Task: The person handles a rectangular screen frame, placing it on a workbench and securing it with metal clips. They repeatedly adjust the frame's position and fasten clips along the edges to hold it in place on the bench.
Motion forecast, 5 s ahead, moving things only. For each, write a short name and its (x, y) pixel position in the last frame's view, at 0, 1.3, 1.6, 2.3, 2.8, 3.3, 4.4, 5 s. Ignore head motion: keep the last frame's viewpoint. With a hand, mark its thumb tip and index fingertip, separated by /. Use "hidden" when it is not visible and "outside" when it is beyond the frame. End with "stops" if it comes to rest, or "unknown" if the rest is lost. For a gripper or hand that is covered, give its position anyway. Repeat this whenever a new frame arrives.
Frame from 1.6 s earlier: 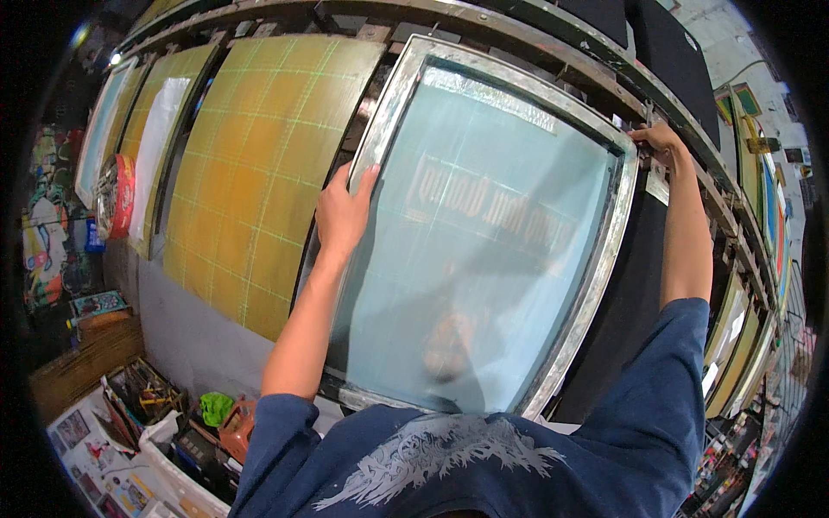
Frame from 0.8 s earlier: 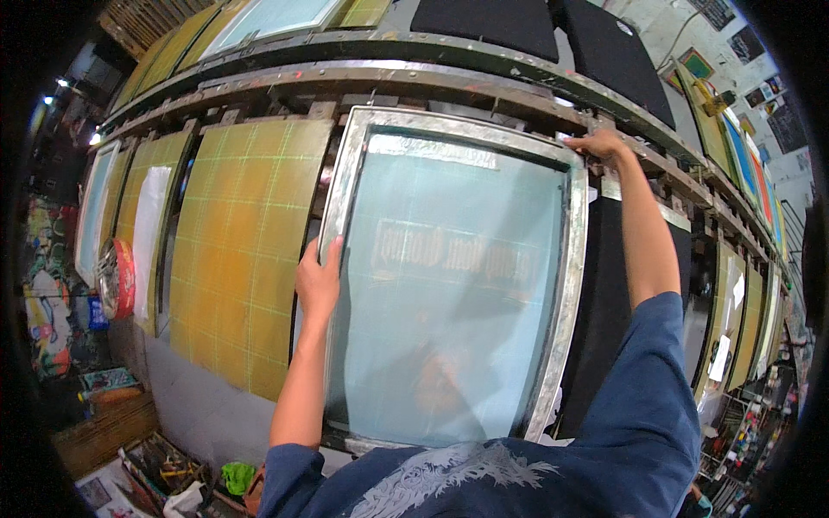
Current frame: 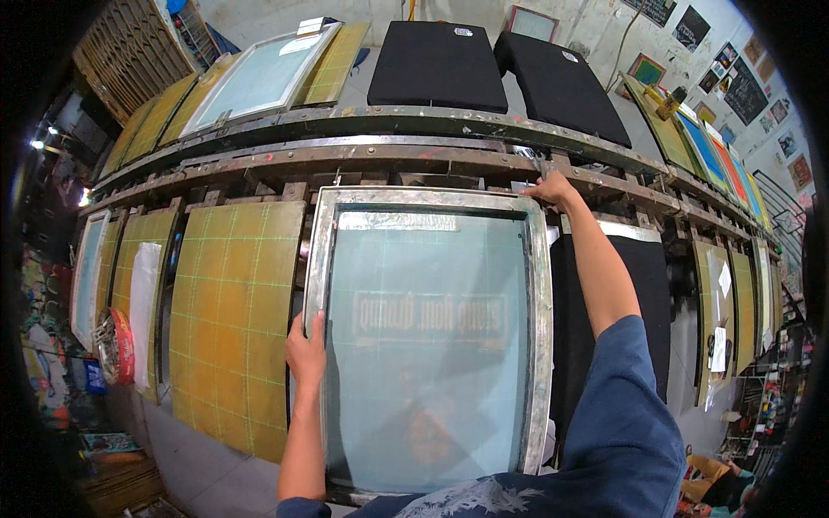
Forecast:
small metal wrench: hidden hidden hidden hidden (550, 161) (324, 335) (228, 351) (228, 351)
right hand: (521, 194)/(541, 189) (526, 192)/(541, 191) (528, 192)/(540, 187) (525, 192)/(541, 185) (534, 176)/(549, 182) (332, 353)/(335, 342) (524, 190)/(535, 198) (526, 179)/(526, 187)

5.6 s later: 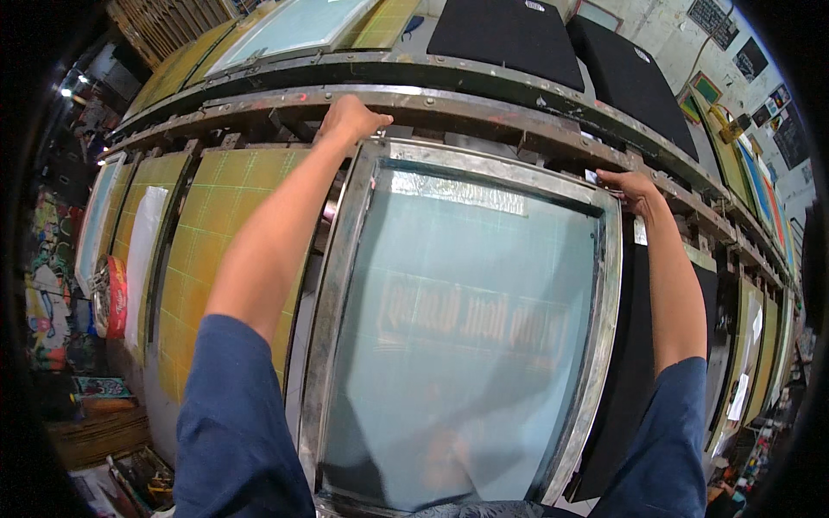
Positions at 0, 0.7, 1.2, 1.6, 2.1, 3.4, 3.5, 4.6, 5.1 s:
left hand: (386, 122)/(364, 121) (399, 124)/(373, 129) (392, 129)/(369, 126) (397, 125)/(371, 134) (396, 125)/(378, 135) (397, 120)/(375, 130) (397, 121)/(375, 131) (326, 327)/(324, 314) (332, 320)/(331, 311)
right hand: (598, 169)/(599, 183) (600, 175)/(601, 185) (602, 170)/(601, 186) (603, 174)/(599, 185) (602, 173)/(601, 187) (605, 173)/(604, 190) (604, 172)/(603, 189) (600, 355)/(613, 335) (596, 346)/(598, 332)

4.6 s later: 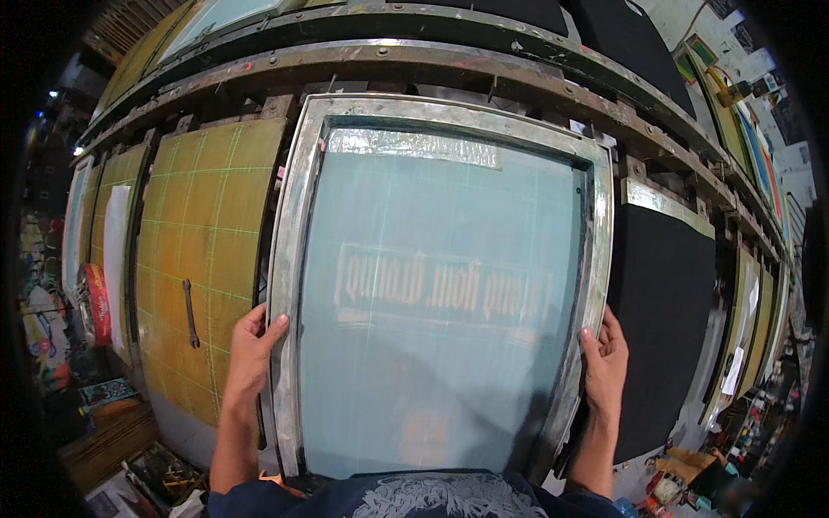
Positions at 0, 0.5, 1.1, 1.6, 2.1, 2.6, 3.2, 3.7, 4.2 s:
metal screen-printing frame with blue mesh: (443, 287) (439, 317) (430, 360) (425, 368) stops
left hand: (284, 312)/(284, 297) (289, 304)/(290, 293) (283, 390)/(278, 366) (296, 401)/(290, 380) (291, 393)/(283, 373) stops
right hand: (586, 328)/(601, 304) (582, 317)/(584, 300) (558, 407)/(573, 382) (557, 402)/(561, 384) stops

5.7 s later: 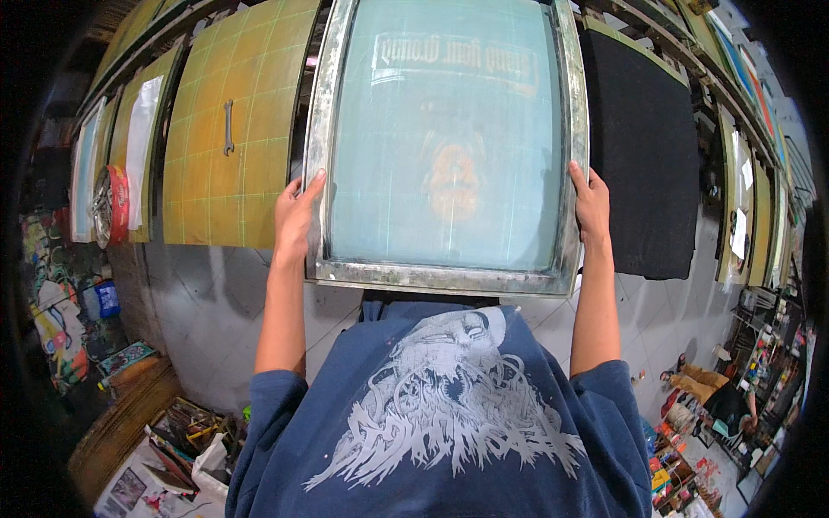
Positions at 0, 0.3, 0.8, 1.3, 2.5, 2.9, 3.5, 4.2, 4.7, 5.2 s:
metal screen-printing frame with blue mesh: (449, 124) (448, 128) (451, 117) (450, 102) (452, 129) (453, 123) (452, 107) (453, 92) (455, 91) (451, 108)
left hand: (324, 173)/(319, 175) (322, 172)/(320, 176) (323, 175)/(311, 180) (319, 190)/(320, 190) (321, 174)/(320, 176) (326, 160)/(315, 160) outside outside outside (326, 131)/(307, 118)
right hand: (572, 163)/(568, 166) (572, 161)/(563, 164) (572, 165)/(569, 160) (569, 177)/(572, 166) (572, 165)/(573, 160) (571, 166)/(572, 162) (570, 173)/(572, 167) (565, 191)/(568, 181) (566, 192)/(569, 183) (571, 174)/(569, 175)

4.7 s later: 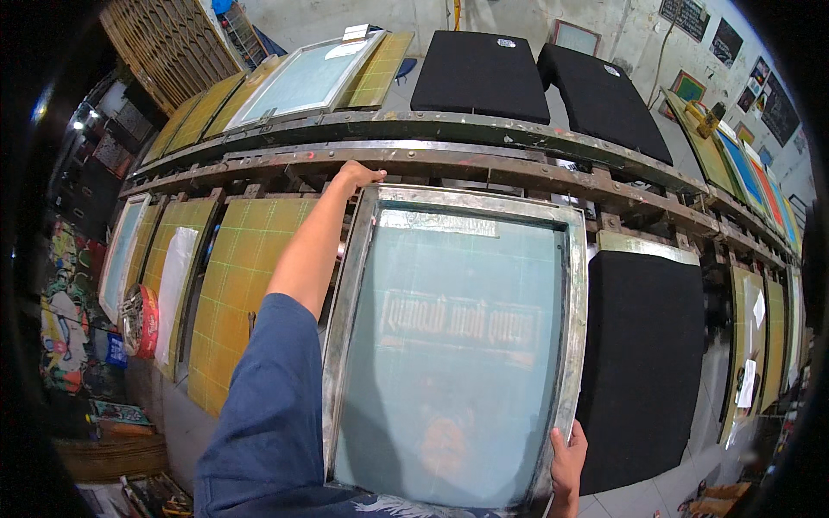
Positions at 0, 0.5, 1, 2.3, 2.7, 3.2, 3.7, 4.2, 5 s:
metal screen-printing frame with blue mesh: (460, 339) (456, 352) (451, 376) (451, 375) (454, 356) (455, 346) (456, 343) (453, 353) (459, 344)
left hand: (390, 174)/(366, 178) (338, 378)/(322, 353) (337, 415)/(335, 406) (337, 408)/(328, 395) (331, 408)/(328, 402) (327, 418)/(328, 414) (327, 416)/(329, 412) (336, 409)/(335, 402) (384, 184)/(369, 183)
right hand: (554, 431)/(560, 418) (560, 418)/(560, 412) (558, 412)/(557, 406) (566, 405)/(565, 400) (568, 413)/(565, 404) (567, 423)/(561, 415) (568, 420)/(561, 413) (569, 410)/(562, 403) (575, 221)/(587, 213)

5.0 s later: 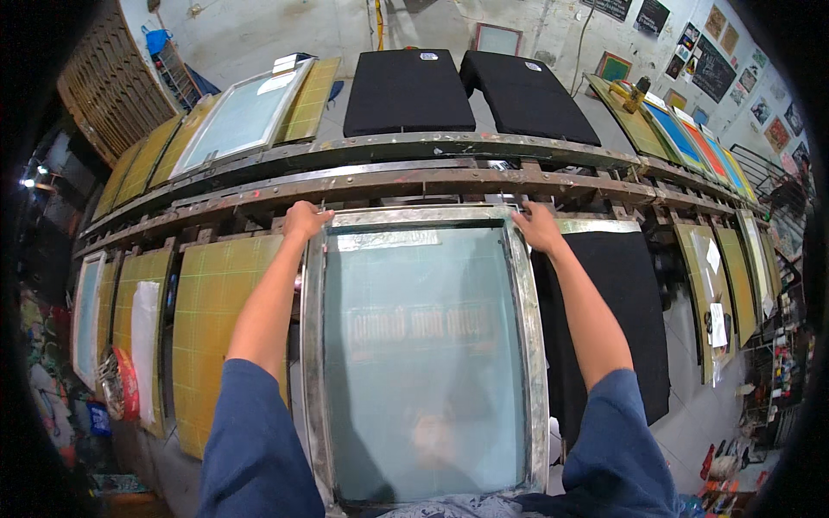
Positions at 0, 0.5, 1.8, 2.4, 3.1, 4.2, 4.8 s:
right hand: (507, 216)/(519, 207) (485, 210)/(497, 211) (488, 206)/(490, 211) (489, 207)/(491, 214) (488, 202)/(489, 209) stops

